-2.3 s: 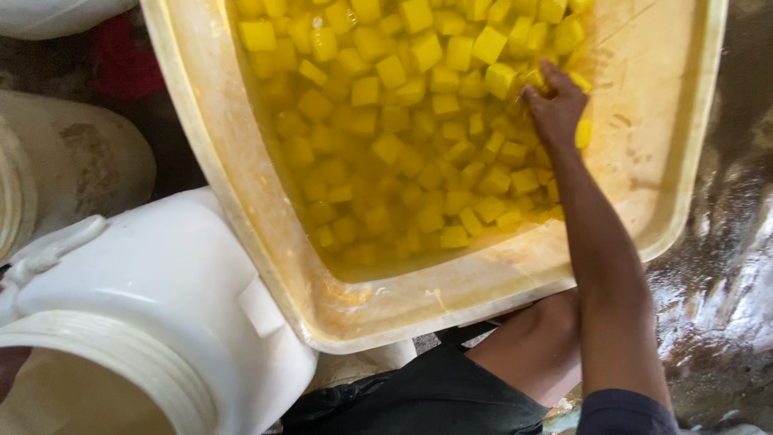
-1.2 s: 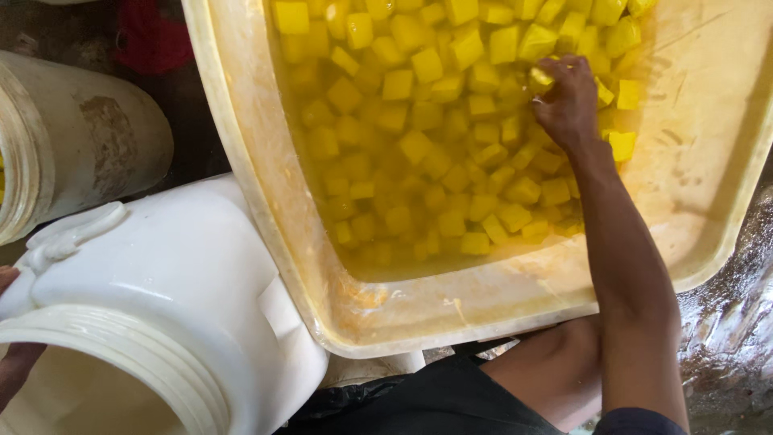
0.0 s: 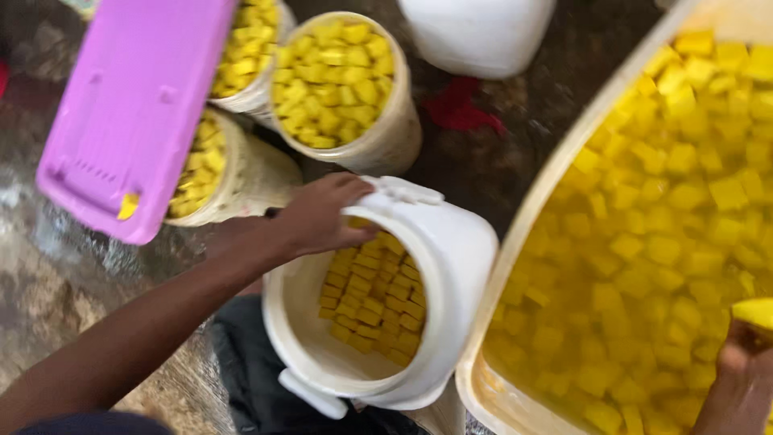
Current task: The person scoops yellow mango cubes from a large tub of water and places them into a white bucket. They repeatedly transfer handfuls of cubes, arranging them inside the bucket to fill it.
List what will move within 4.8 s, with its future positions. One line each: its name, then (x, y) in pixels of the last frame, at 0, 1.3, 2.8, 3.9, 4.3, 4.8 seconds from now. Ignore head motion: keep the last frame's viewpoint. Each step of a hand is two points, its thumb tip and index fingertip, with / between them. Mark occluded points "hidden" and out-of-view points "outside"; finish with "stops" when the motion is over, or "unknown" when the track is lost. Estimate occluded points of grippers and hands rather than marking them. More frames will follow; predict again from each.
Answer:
handful of yellow mango cubes: (755, 314) (425, 299) (445, 255) (557, 257) (468, 324) (387, 298)
left hand: (371, 233)/(372, 189) (399, 259)/(440, 263) (403, 234)/(431, 232) (288, 244)/(348, 230) (298, 112)/(330, 113) (309, 139)/(330, 142)
right hand: (742, 303)/(744, 294) (422, 309)/(445, 267) (453, 262)/(465, 216) (500, 242)/(558, 212) (456, 347)/(489, 272) (359, 319)/(398, 270)

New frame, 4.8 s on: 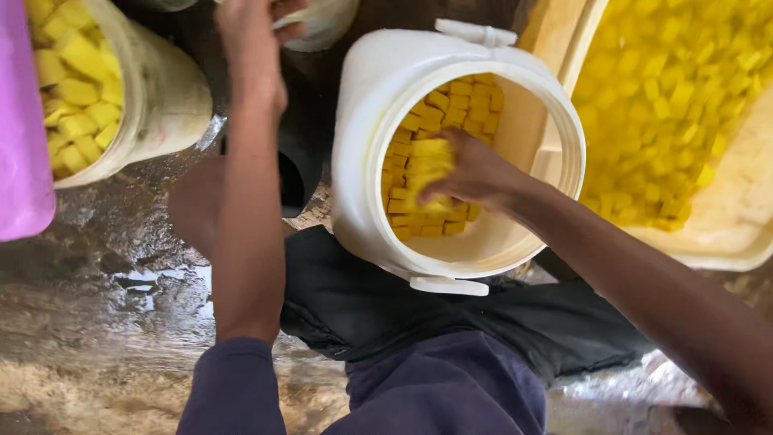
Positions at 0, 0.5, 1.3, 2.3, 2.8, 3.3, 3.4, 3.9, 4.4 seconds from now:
yellow mango cube: hidden hidden hidden hidden hidden (577, 204) (597, 200) hidden hidden
left hand: outside outside outside outside (290, 14)/outside outside outside (351, 10)/(349, 25) (326, 14)/(322, 36)
right hand: (418, 202)/(422, 141) (386, 158)/(389, 135) (415, 181)/(399, 139) (547, 235)/(530, 211) (548, 206)/(554, 197) (571, 208)/(576, 194) (601, 210)/(606, 194) (435, 192)/(420, 178) (402, 190)/(395, 184)

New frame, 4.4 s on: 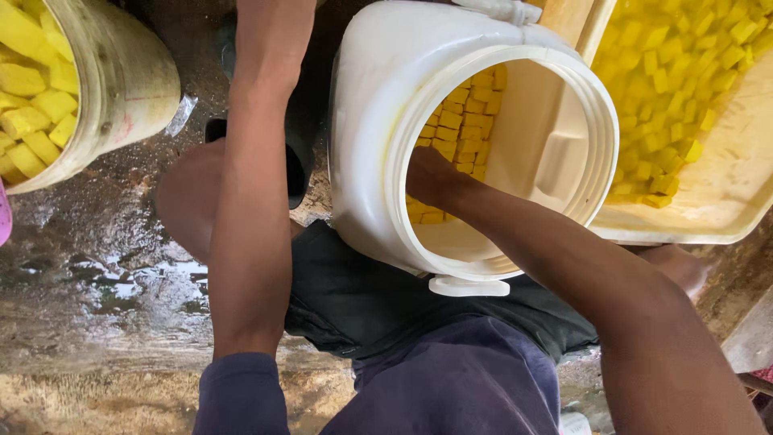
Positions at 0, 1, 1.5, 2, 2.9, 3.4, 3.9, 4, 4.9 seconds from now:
left hand: outside/(306, 5) outside outside outside outside outside outside outside outside
right hand: (394, 175)/(387, 168) (436, 179)/(425, 153) (589, 152)/(585, 144) (625, 52)/(627, 36) outside outside outside outside outside

